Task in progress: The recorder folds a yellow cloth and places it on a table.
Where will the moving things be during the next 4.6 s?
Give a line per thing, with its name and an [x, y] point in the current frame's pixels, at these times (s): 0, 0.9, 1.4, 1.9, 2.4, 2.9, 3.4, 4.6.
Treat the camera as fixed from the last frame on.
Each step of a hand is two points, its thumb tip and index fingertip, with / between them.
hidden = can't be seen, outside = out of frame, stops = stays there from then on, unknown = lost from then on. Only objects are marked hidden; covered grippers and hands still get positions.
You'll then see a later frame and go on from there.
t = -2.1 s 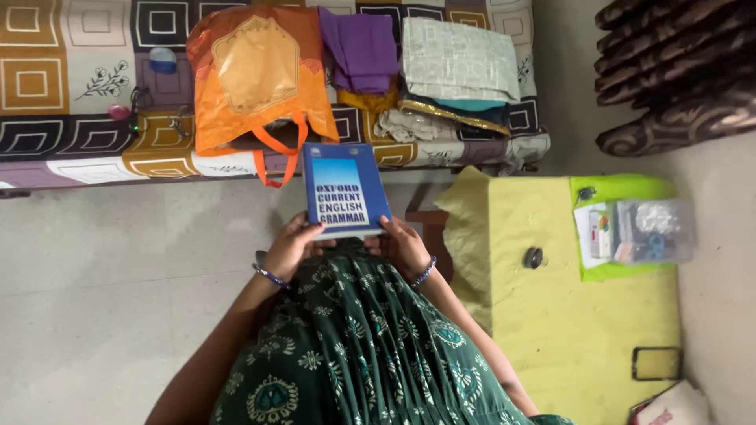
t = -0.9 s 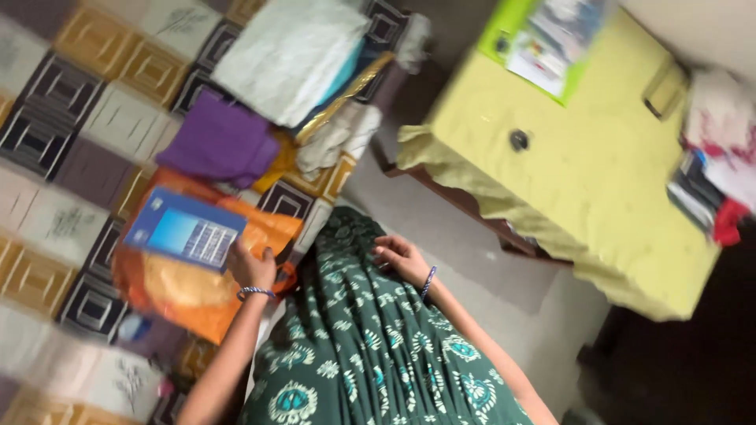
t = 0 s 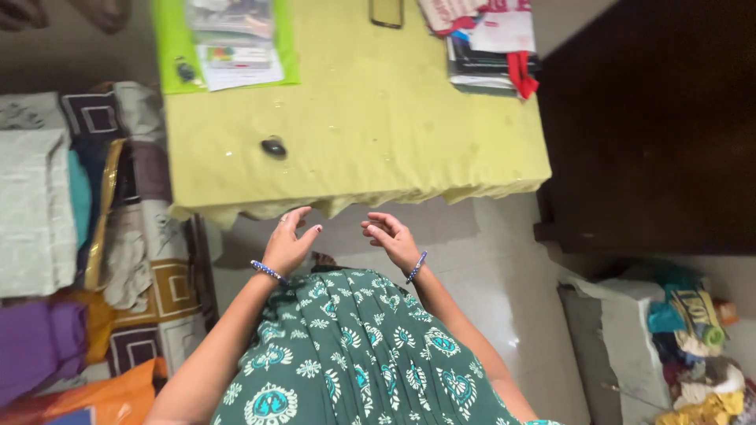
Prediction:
stack of magazines and papers: [490, 41] [490, 41] [490, 41] [490, 41] [490, 41] [490, 41] [483, 21] [534, 20]
cream cloth bag with pink lettering: [449, 12] [449, 12] [449, 12] outside outside [497, 18] [491, 28] [549, 34]
left hand: [318, 228]/[308, 209] [408, 112]/[398, 100] [408, 121]/[396, 100] [411, 130]/[398, 102] [415, 122]/[398, 102] [458, 70]/[442, 61] [446, 50]/[428, 57] [512, 52]/[498, 47]
right hand: [373, 229]/[370, 216] [462, 126]/[458, 120] [463, 31]/[470, 22] [442, 10]/[470, 1] outside [515, 33]/[517, 30] [517, 33]/[526, 39] [568, 55]/[562, 51]

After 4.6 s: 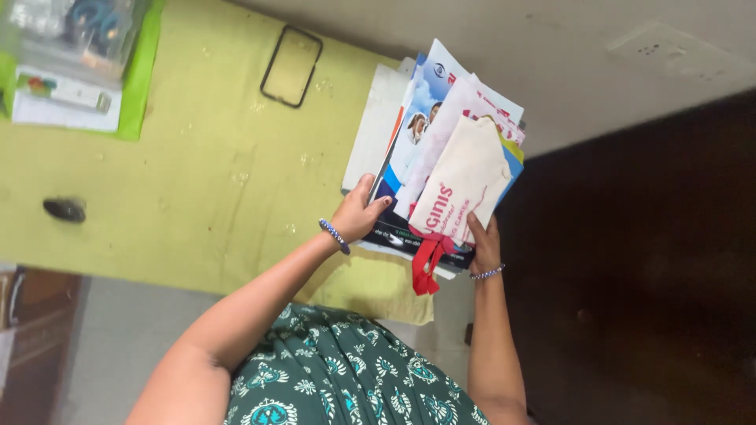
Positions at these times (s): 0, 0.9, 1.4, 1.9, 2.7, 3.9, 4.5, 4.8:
stack of magazines and papers: [435, 165] [320, 283] [416, 168] [433, 126] [435, 141] outside outside outside
cream cloth bag with pink lettering: [463, 179] [337, 297] [441, 172] [453, 127] [458, 138] outside outside outside
left hand: [388, 198]/[379, 184] [291, 296]/[275, 277] [368, 190]/[348, 173] [377, 159]/[357, 143] [409, 152]/[391, 125] outside outside outside
right hand: [470, 215]/[473, 203] [376, 279]/[382, 267] [442, 197]/[449, 192] [445, 170]/[452, 171] [470, 166]/[459, 159] outside outside outside

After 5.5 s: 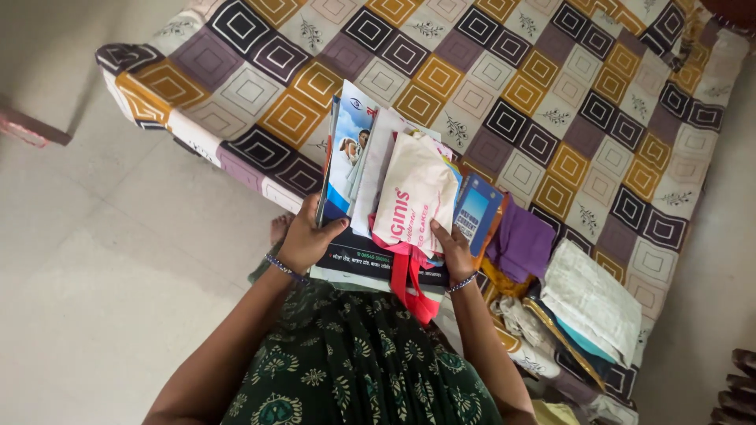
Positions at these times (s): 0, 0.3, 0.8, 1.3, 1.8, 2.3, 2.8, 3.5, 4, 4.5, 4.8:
stack of magazines and papers: [385, 195] [366, 152] [357, 84] [302, 168] [289, 183] [299, 118] [299, 118] hidden hidden hidden hidden
cream cloth bag with pink lettering: [415, 195] [397, 165] [385, 119] [317, 131] [302, 128] [302, 128] [302, 128] hidden hidden hidden hidden
left hand: [346, 222]/[336, 200] [338, 208]/[329, 193] [328, 216]/[327, 196] [249, 264]/[243, 250] [264, 264]/[256, 247] [324, 276]/[331, 253] [352, 312]/[373, 297] outside outside outside outside
right hand: [435, 224]/[432, 221] [422, 225]/[420, 226] [410, 238]/[417, 242] [319, 281]/[332, 287] [332, 290]/[350, 274] [356, 286]/[378, 273] [362, 338]/[394, 337] outside outside outside outside

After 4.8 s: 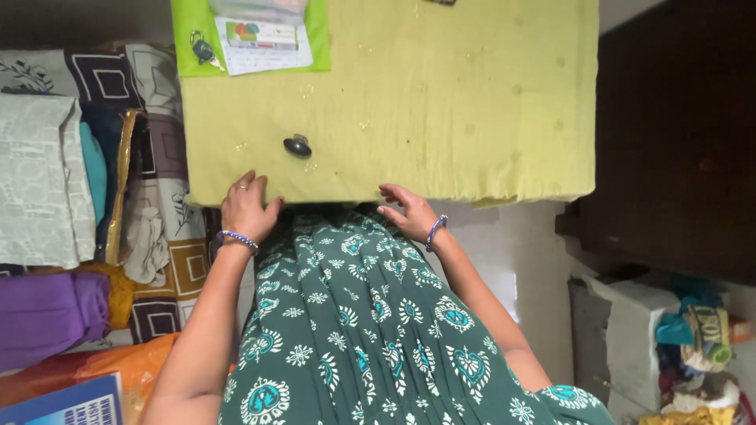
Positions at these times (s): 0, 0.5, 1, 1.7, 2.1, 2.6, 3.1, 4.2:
small black oval knob: [297, 146] [308, 150] [358, 138] [376, 134] [381, 133] [372, 127] stops
small safety pin: hidden hidden hidden outside [473, 95] [482, 172] [501, 247] [597, 322]
left hand: [280, 201]/[264, 178] [316, 157]/[303, 130] [370, 136]/[353, 126] [391, 133]/[374, 118] [396, 134]/[383, 116] [478, 179]/[480, 172] [493, 246]/[493, 245] [598, 320]/[594, 300]
right hand: [381, 209]/[383, 187] [418, 166]/[418, 145] [466, 69]/[466, 55] [481, 10]/outside [476, 93]/[476, 87] [485, 176]/[484, 173] [501, 256]/[502, 238] [608, 323]/[606, 320]

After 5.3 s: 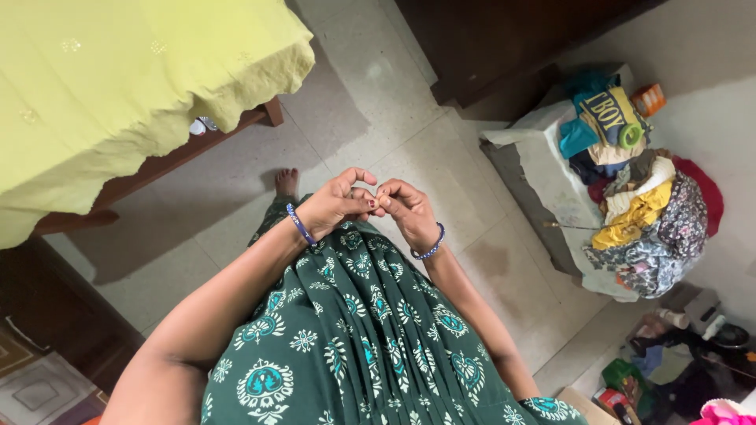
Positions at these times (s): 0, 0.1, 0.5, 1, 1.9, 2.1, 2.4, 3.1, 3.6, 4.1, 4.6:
small safety pin: [374, 202] [371, 193] [333, 126] [316, 94] [315, 73] [314, 66] [292, 48] [264, 15] [267, 16] [285, 26] [285, 16]
yellow tablecloth: [124, 83] [124, 83] [124, 83] [124, 83] [101, 77] [106, 66] [99, 59] [89, 53] [88, 50] [93, 48] [92, 43]
left hand: [372, 204]/[373, 183] [368, 197]/[370, 177] [339, 139]/[339, 128] [312, 98]/[313, 94] [283, 91]/[281, 84] [296, 78]/[291, 52] [287, 65]/[281, 45] [264, 34]/[264, 30] [263, 28]/[262, 35] [269, 36]/[268, 41] [266, 21]/[272, 8]
right hand: [381, 201]/[381, 200] [381, 192]/[375, 188] [349, 138]/[346, 129] [323, 87]/[323, 82] [315, 75]/[316, 73] [319, 69]/[317, 67] [298, 45]/[296, 42] [270, 14]/[272, 11] [271, 15]/[271, 12] [291, 25]/[290, 23] [290, 22]/[289, 21]

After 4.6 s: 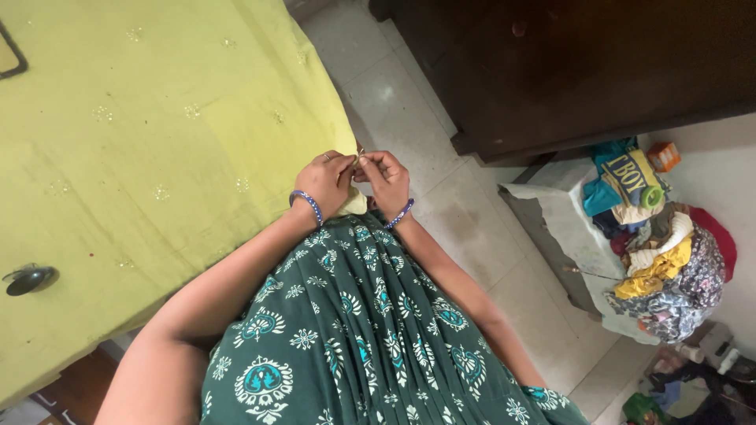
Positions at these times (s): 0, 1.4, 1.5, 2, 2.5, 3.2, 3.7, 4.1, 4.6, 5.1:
yellow tablecloth: [154, 156] [151, 156] [152, 156] [137, 153] [111, 154] stops
left hand: [347, 171]/[353, 158] [348, 170]/[357, 159] [349, 171]/[357, 164] [345, 185]/[346, 177] [337, 181]/[334, 173] [230, 209]/[221, 205] [29, 269]/[22, 264] outside outside outside
right hand: [364, 161]/[361, 158] [365, 157]/[361, 157] [367, 159]/[364, 159] [400, 162]/[400, 152] [357, 180]/[354, 173] [252, 180]/[244, 177] [123, 202]/[110, 191] [132, 208]/[98, 180] [126, 213]/[97, 183] [43, 110]/[19, 88]

